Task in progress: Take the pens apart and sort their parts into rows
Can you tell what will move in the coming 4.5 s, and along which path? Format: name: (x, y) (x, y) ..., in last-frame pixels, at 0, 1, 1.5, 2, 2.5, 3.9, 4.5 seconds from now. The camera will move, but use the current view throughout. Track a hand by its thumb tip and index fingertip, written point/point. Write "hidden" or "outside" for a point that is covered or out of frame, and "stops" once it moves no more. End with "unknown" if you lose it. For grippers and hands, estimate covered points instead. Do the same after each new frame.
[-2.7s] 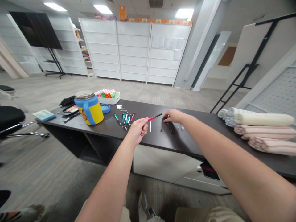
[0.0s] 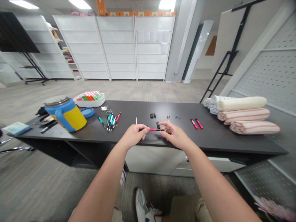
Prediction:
red pen barrel: (153, 130) (152, 130) (151, 130) (147, 124) (145, 121) (140, 120) (144, 122)
black pen grip section: (160, 130) (161, 129) (162, 128) (164, 124) (164, 124) (166, 122) (163, 125)
white ink refill: hidden hidden (157, 129) (155, 124) (155, 124) (154, 123) (155, 128)
left hand: (149, 129)/(150, 133) (150, 128)/(149, 133) (149, 127)/(149, 132) (145, 123)/(144, 127) (144, 122)/(143, 123) (147, 125)/(148, 128) (150, 131)/(150, 133)
right hand: (160, 131)/(159, 129) (160, 131)/(159, 130) (162, 130)/(161, 129) (167, 126)/(166, 125) (166, 126)/(166, 125) (169, 124)/(168, 123) (166, 127)/(165, 125)

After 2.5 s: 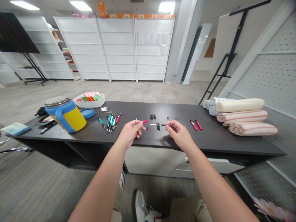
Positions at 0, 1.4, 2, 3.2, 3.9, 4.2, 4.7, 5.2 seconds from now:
red pen barrel: (145, 122) (140, 121) (144, 123) (150, 127) (149, 127) (148, 126) (146, 124) (145, 124)
black pen grip section: (164, 125) (166, 123) (163, 126) (155, 119) (155, 111) (161, 115) (164, 126) (161, 126)
white ink refill: (155, 125) (154, 124) (155, 129) (152, 126) (152, 124) (150, 126) (147, 121) (146, 121)
left hand: (144, 123)/(143, 124) (147, 126)/(148, 129) (151, 132)/(150, 134) (154, 133)/(154, 138) (153, 132)/(154, 136) (152, 130)/(154, 135) (150, 127)/(152, 132) (149, 127)/(151, 132)
right hand: (166, 127)/(166, 126) (169, 125)/(168, 124) (166, 128)/(165, 126) (153, 121)/(156, 117) (153, 113)/(155, 109) (163, 113)/(165, 110) (165, 128)/(166, 129) (163, 129)/(161, 128)

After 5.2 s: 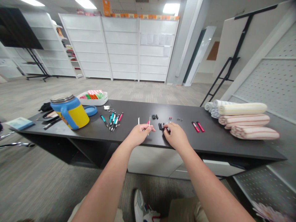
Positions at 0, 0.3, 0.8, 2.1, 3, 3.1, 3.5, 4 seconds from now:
red pen barrel: (148, 123) (149, 123) (153, 126) hidden (151, 128) (151, 128) (139, 123) (126, 118)
white ink refill: (150, 121) (150, 121) (156, 127) (134, 116) (154, 128) (153, 128) (146, 121) (142, 123)
left hand: (153, 126)/(154, 132) (153, 127)/(155, 132) (157, 132)/(153, 139) (139, 118)/(142, 125) (154, 134)/(151, 141) (155, 136)/(150, 142) (130, 117)/(135, 120) (132, 122)/(131, 114)
right hand: (166, 129)/(163, 128) (164, 129)/(162, 128) (157, 125)/(156, 127) (155, 127)/(154, 128) (154, 130)/(152, 132) (154, 129)/(152, 132) (147, 117)/(148, 121) (142, 114)/(144, 118)

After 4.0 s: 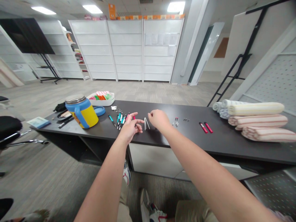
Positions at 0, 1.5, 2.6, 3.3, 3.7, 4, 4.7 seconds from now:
red pen barrel: (133, 118) (181, 131) (186, 128) (202, 118) (220, 126) (215, 126) (212, 126)
left hand: (139, 121)/(138, 114) (179, 136)/(179, 136) (172, 135)/(171, 137) (172, 135)/(171, 137) (172, 135)/(171, 137) (172, 138)/(172, 140) (128, 123)/(126, 123)
right hand: (149, 114)/(150, 118) (182, 125)/(182, 126) (179, 130)/(182, 130) (202, 119)/(201, 117) (218, 126)/(218, 126) (217, 125)/(217, 127) (213, 124)/(212, 124)

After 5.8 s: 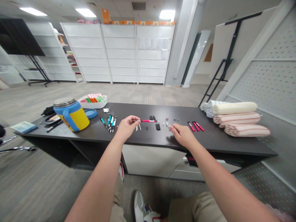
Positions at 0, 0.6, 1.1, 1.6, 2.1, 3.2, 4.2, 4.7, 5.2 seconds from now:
red pen with black grip: (145, 121) (153, 124) (152, 124) (150, 125) (149, 124) stops
left hand: (140, 121)/(139, 120) (146, 124)/(145, 123) (145, 121)/(144, 126) (142, 119)/(141, 128) stops
right hand: (172, 127)/(171, 132) (163, 123)/(166, 133) (162, 123)/(163, 132) (159, 127)/(157, 129) (159, 128)/(158, 127) (176, 123)/(174, 128) (174, 125)/(177, 128) (179, 129)/(180, 130) (175, 128)/(171, 125)

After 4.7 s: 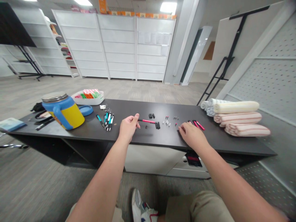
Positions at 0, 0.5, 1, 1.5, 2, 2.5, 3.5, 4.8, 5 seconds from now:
red pen with black grip: (147, 121) (147, 121) (147, 122) (147, 121) (151, 124) (150, 123) (155, 120) (152, 128) (152, 128)
left hand: (138, 115)/(138, 124) (139, 115)/(138, 125) (138, 115)/(138, 125) (139, 115)/(138, 124) (143, 118)/(144, 121) (142, 118)/(143, 118) (155, 123)/(157, 123) (151, 130)/(150, 129) (151, 130)/(151, 129)
right hand: (179, 127)/(180, 129) (176, 126)/(171, 124) (173, 123)/(167, 120) (179, 119)/(175, 118) (155, 128)/(156, 133) (157, 127)/(159, 135) (160, 124)/(158, 128) (157, 129)/(156, 127) (157, 129)/(156, 127)

